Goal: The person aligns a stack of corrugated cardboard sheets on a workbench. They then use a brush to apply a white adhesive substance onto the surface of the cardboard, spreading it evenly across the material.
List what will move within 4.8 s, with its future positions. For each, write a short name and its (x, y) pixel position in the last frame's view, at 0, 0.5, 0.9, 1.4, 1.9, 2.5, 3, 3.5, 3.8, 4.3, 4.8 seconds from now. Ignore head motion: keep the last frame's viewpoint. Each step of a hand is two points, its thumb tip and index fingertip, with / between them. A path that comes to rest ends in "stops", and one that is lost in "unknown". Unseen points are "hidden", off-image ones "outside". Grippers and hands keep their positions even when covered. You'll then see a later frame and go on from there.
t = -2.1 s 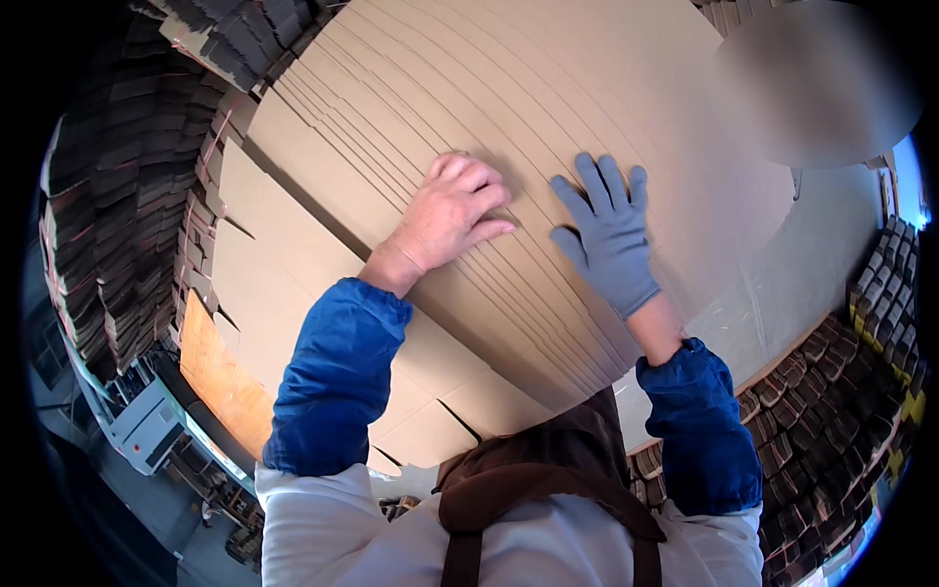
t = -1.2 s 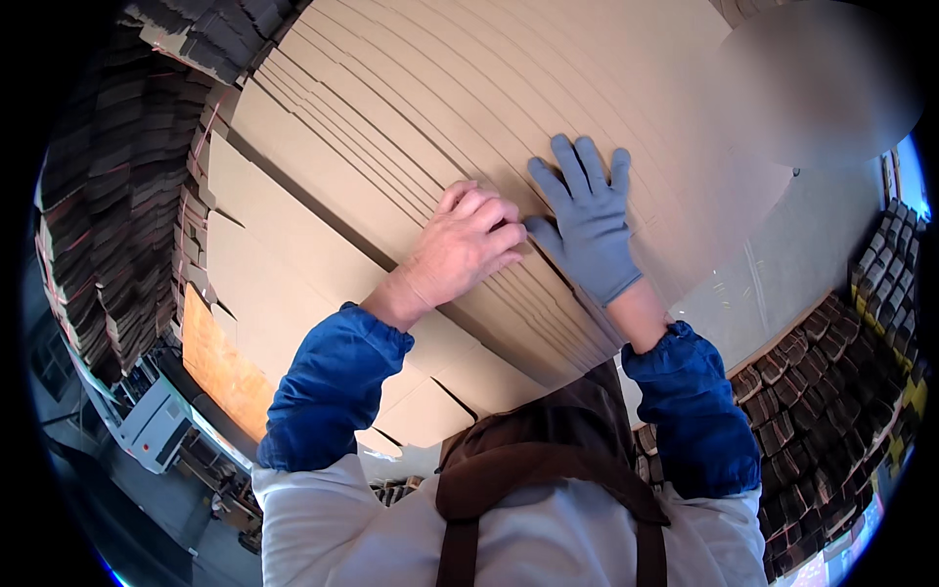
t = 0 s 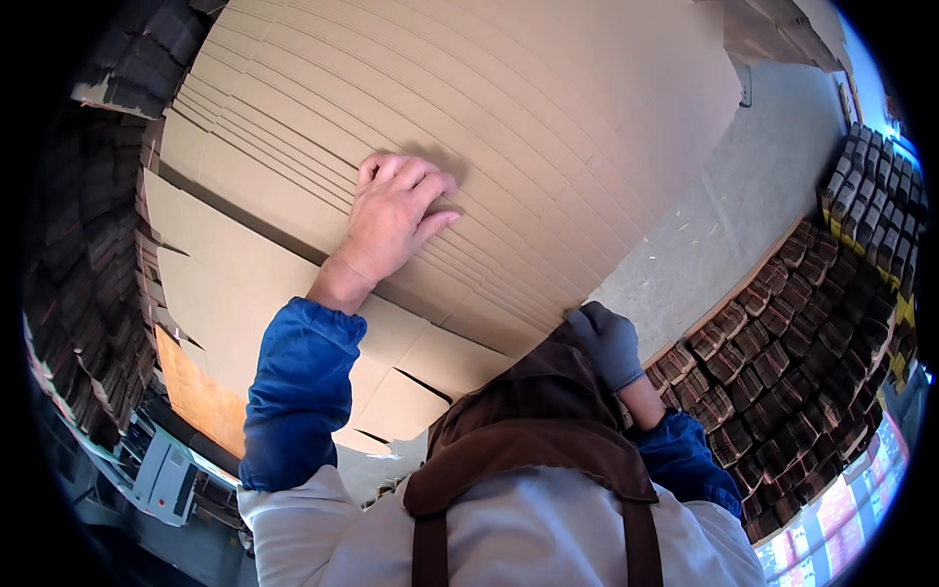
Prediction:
stack of corrugated cardboard sheets: (448, 154) (425, 126) (417, 121) (413, 133) (421, 146) (429, 147) (426, 141) (412, 150) (423, 155) (435, 158) (436, 164)
left hand: (450, 218)/(447, 192) (454, 218)/(451, 194) (460, 220)/(453, 204) (455, 222)/(449, 207) (451, 225)/(445, 208) (452, 217)/(443, 201) (450, 215)/(440, 199) (324, 153)/(288, 107) (321, 150)/(285, 106) stops
right hand: (572, 312)/(582, 318) (518, 232)/(518, 189) (497, 220)/(491, 173) (499, 219)/(491, 171) (498, 218)/(488, 169) (504, 211)/(494, 167) (478, 217)/(485, 159) (488, 223)/(498, 193) (520, 279)/(529, 277) (512, 276)/(521, 273) (512, 277)/(523, 273)

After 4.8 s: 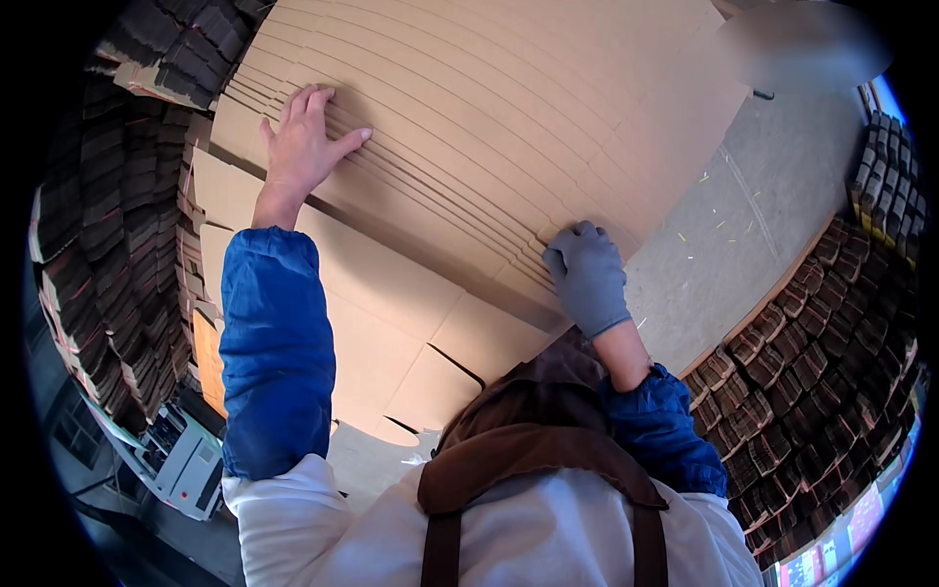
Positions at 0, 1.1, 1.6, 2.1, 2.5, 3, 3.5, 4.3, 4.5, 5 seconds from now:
stack of corrugated cardboard sheets: (472, 141) (468, 134) (448, 112) (445, 108) (442, 108) (437, 106) (440, 118) (427, 120) (427, 121) (428, 134)
left hand: (362, 134)/(326, 92) (362, 132)/(332, 97) (278, 93)/(285, 77) (276, 93)/(279, 89) (275, 94)/(276, 93) (282, 85)/(277, 88) (305, 86)/(307, 74) (433, 183)/(418, 152) stops
right hand: (549, 251)/(560, 247) (518, 226)/(498, 195) (520, 227)/(500, 194) (522, 230)/(503, 196) (522, 232)/(503, 198) (525, 229)/(505, 197) (523, 230)/(502, 196) (461, 158)/(442, 118) (463, 160)/(442, 118) (458, 179)/(444, 132)

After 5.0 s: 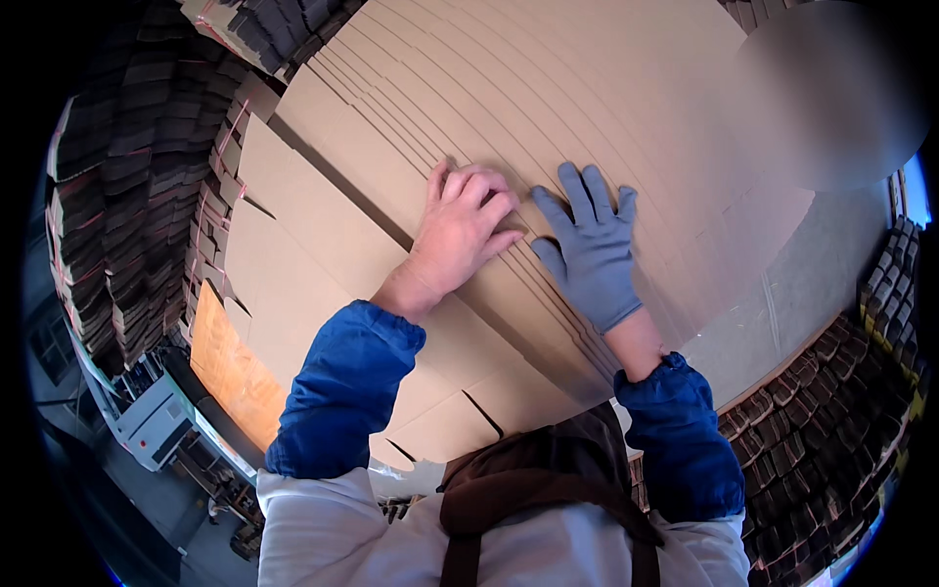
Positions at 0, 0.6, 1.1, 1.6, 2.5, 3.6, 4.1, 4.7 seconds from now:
stack of corrugated cardboard sheets: (525, 188) (526, 219) (518, 206) (517, 196) (522, 205) (518, 211) (511, 200) (508, 197)
left hand: (515, 239)/(512, 208) (523, 264)/(522, 238) (520, 270)/(522, 242) (522, 274)/(524, 246) (518, 271)/(517, 245) (514, 277)/(508, 256) (505, 257)/(496, 237) (502, 247)/(487, 231)

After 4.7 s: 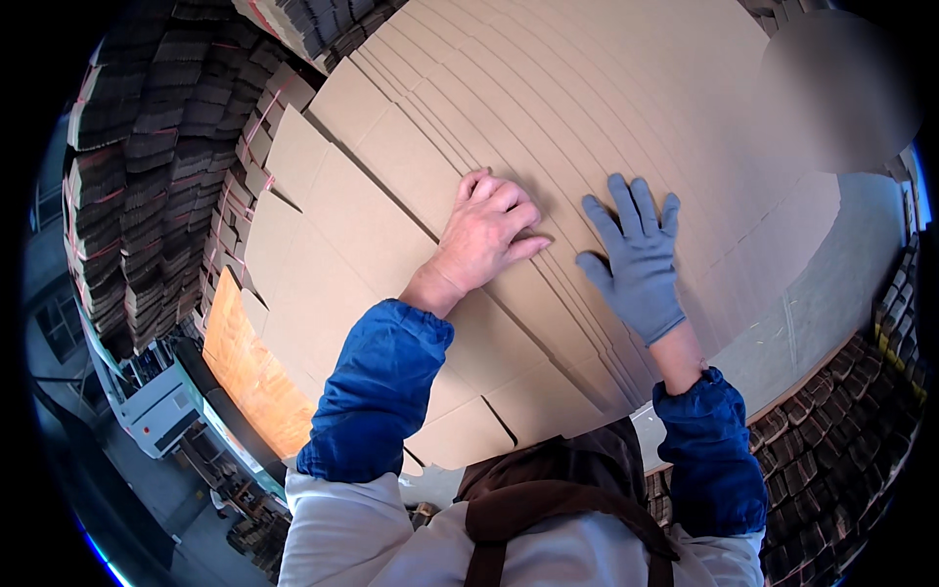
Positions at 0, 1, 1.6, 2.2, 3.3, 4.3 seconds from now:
stack of corrugated cardboard sheets: (550, 194) (563, 224) (561, 195) (558, 191) (564, 202) (543, 195)
left hand: (542, 244)/(529, 227) (534, 241)/(521, 225) (532, 249)/(527, 237) (535, 249)/(525, 241) (532, 271)/(531, 253) (538, 284)/(532, 250)
right hand: (587, 255)/(590, 201) (607, 301)/(611, 291) (601, 334)/(605, 335) (600, 332)/(607, 334) (581, 297)/(587, 247) (588, 299)/(597, 246)

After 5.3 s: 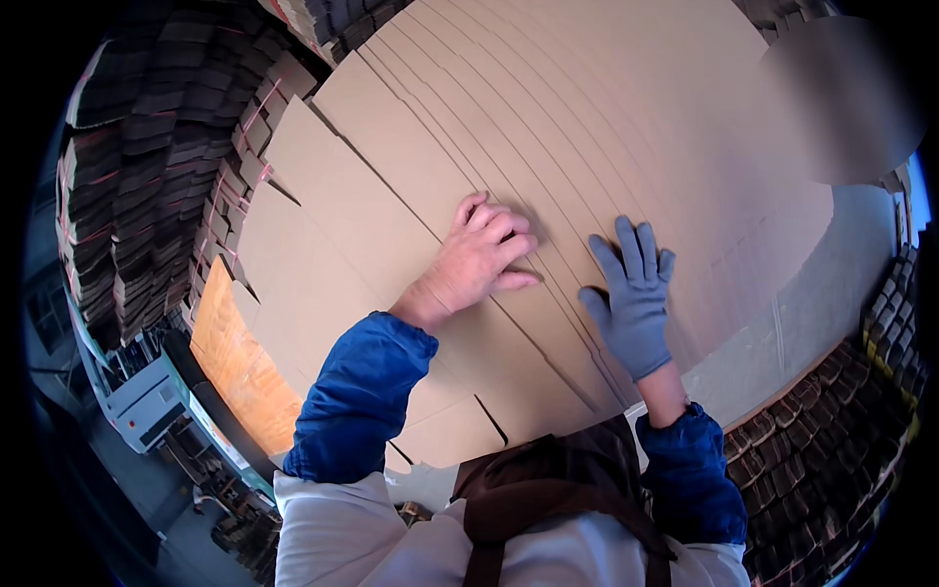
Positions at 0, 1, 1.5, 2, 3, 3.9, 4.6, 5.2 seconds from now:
stack of corrugated cardboard sheets: (555, 198) (553, 205) (560, 212) (559, 221) (554, 207) (547, 197) (552, 220) (552, 237)
left hand: (529, 280)/(527, 248) (527, 281)/(526, 248) (524, 282)/(523, 248) (524, 280)/(520, 245) (554, 341)/(557, 319) (515, 288)/(510, 252) (506, 287)/(502, 252) (501, 284)/(501, 249)
right hand: (589, 293)/(598, 242) (589, 293)/(596, 240) (589, 292)/(596, 240) (623, 281)/(639, 236) (580, 317)/(589, 264) stops

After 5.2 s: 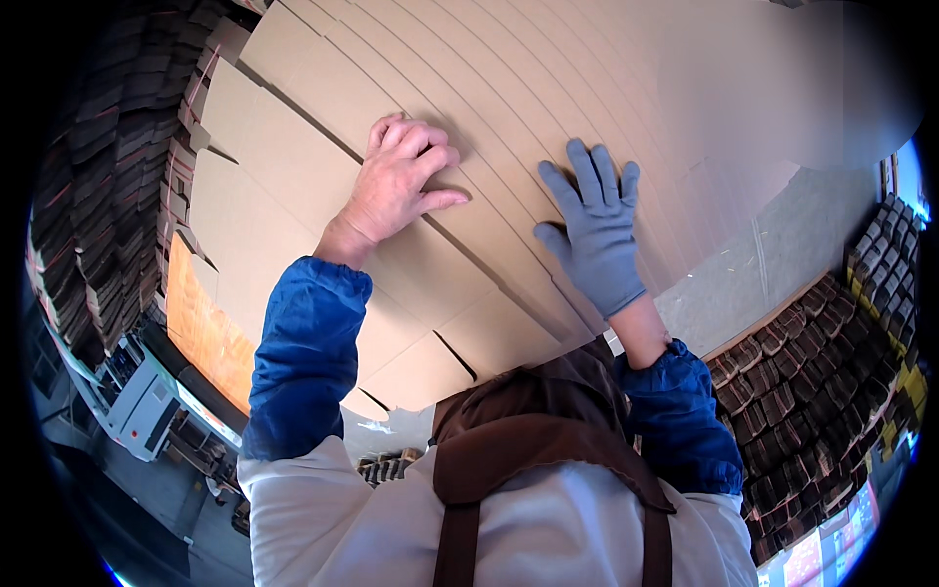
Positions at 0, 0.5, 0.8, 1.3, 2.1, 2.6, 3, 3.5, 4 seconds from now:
stack of corrugated cardboard sheets: (506, 144) (506, 118) (490, 116) (477, 123) (495, 149) (503, 172) (495, 146) (502, 134) (509, 121)
left hand: (455, 199)/(451, 162) (461, 203)/(457, 162) (419, 206)/(345, 156) (451, 210)/(383, 144) (460, 204)/(387, 140) stops
right hand: (546, 227)/(546, 167) (525, 239)/(527, 176) (524, 244)/(526, 181) (528, 243)/(531, 178) (523, 239)/(526, 176) stops

